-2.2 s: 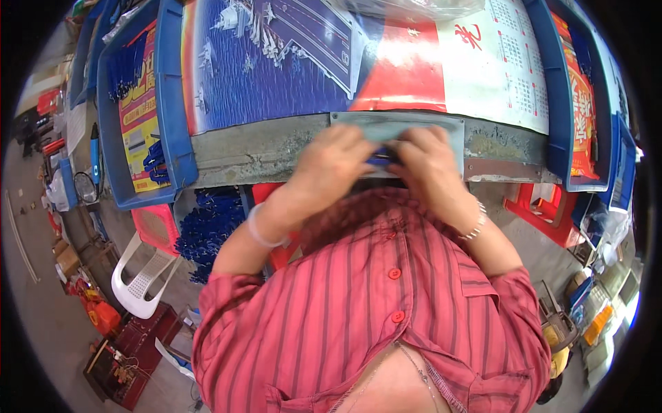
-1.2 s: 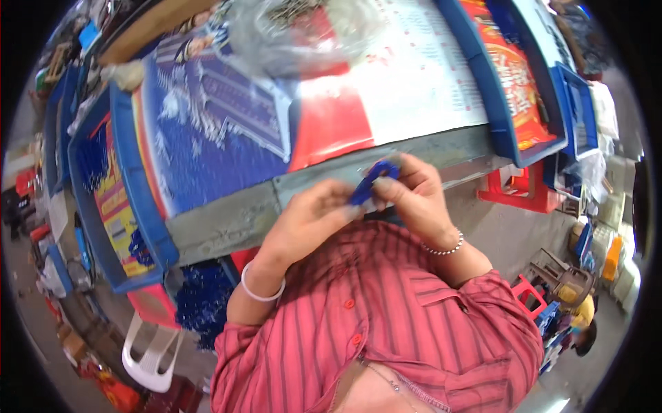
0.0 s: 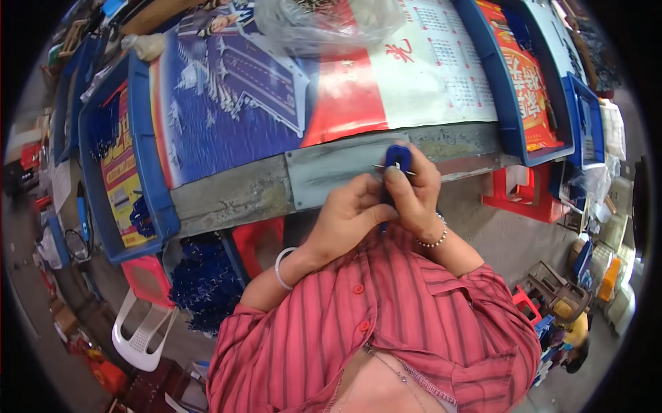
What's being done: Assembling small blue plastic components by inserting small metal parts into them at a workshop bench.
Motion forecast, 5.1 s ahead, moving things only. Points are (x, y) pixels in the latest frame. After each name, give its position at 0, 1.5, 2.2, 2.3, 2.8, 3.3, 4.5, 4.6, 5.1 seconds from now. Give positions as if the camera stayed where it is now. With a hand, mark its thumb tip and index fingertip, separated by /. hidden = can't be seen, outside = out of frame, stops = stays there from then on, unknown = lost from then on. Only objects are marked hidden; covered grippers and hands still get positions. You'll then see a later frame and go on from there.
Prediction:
blue plastic clip assembly with metal pin: (393, 180) (355, 170) (365, 170) (365, 169) (364, 170) (292, 193) (337, 199) (343, 210) (347, 202)
left hand: (391, 206)/(387, 195) (338, 179)/(339, 165) (354, 179)/(354, 164) (353, 178)/(353, 165) (355, 176)/(351, 167) (298, 199)/(292, 186) (335, 209)/(333, 192) (339, 222)/(343, 210) (350, 219)/(349, 207)
right hand: (388, 158)/(388, 171) (378, 174)/(375, 153) (383, 177)/(369, 152) (384, 177)/(369, 152) (383, 178)/(368, 152) (322, 194)/(310, 177) (356, 184)/(348, 174) (359, 183)/(352, 175) (353, 196)/(342, 175)

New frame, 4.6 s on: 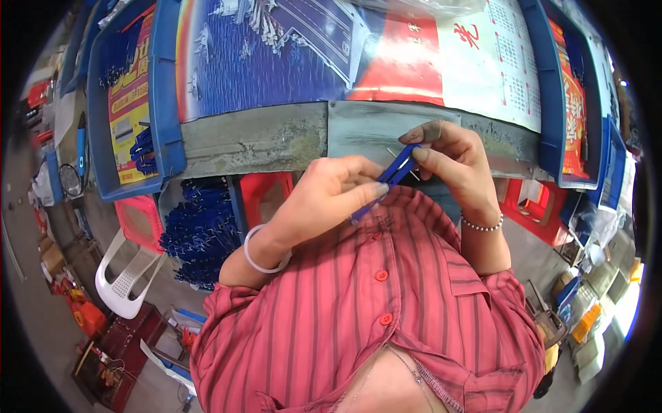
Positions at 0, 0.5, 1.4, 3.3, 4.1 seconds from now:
blue plastic clip assembly with metal pin: (389, 179) (395, 171) (407, 172) (416, 177) (415, 181)
left hand: (382, 191)/(386, 179) (394, 190)/(394, 177) (406, 200)/(407, 195) (418, 205)/(418, 203) (416, 206)/(416, 203)
right hand: (415, 153)/(407, 143) (405, 166)/(396, 140) (407, 159)/(406, 144) (407, 165)/(412, 169) (416, 162)/(421, 168)

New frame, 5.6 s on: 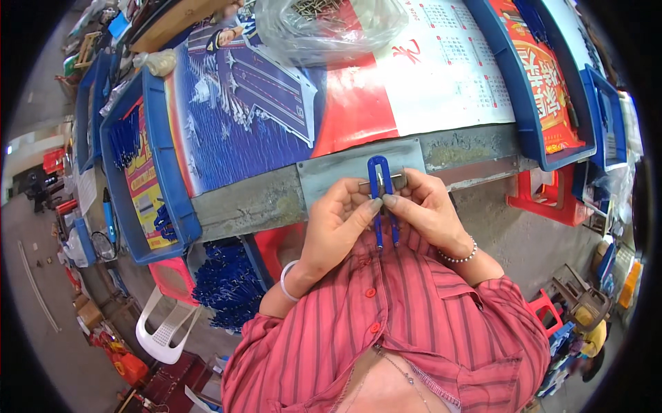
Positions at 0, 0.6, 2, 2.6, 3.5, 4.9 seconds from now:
blue plastic clip assembly with metal pin: (383, 196) (378, 184) (395, 190) (381, 197) (385, 207) (391, 189)
left hand: (374, 204)/(375, 189) (371, 193)/(370, 178) (382, 196)/(387, 185) (380, 199)/(387, 188) (374, 197)/(391, 192) (383, 190)/(383, 184)
right hand: (385, 199)/(394, 199) (382, 188)/(379, 182) (393, 207)/(397, 191) (386, 214)/(390, 201) (388, 215)/(380, 205) (395, 200)/(390, 193)

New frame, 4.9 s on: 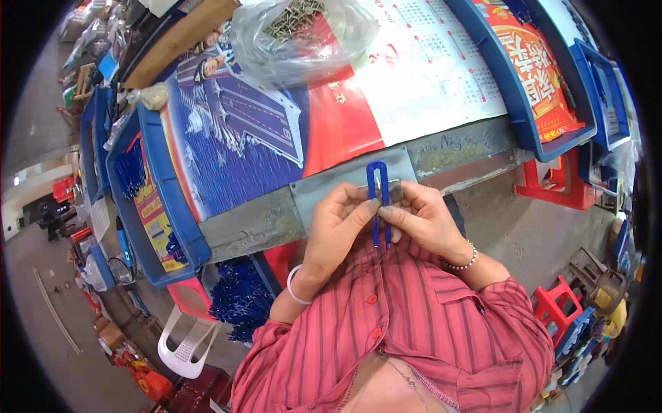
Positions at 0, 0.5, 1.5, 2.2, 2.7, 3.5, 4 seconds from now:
blue plastic clip assembly with metal pin: (380, 200) (384, 192) (378, 201) (404, 194) (404, 197) (401, 214) (394, 212)
left hand: (371, 203)/(371, 197) (375, 196)/(377, 188) (369, 201)/(376, 192) (400, 191)/(404, 186) (397, 200)/(398, 172) (391, 221)/(391, 178) (385, 225)/(379, 177)
right hand: (384, 212)/(380, 204) (385, 207)/(380, 195) (378, 218)/(373, 199) (404, 207)/(396, 188) (409, 192)/(403, 176) (390, 205)/(395, 187) (380, 206)/(385, 199)

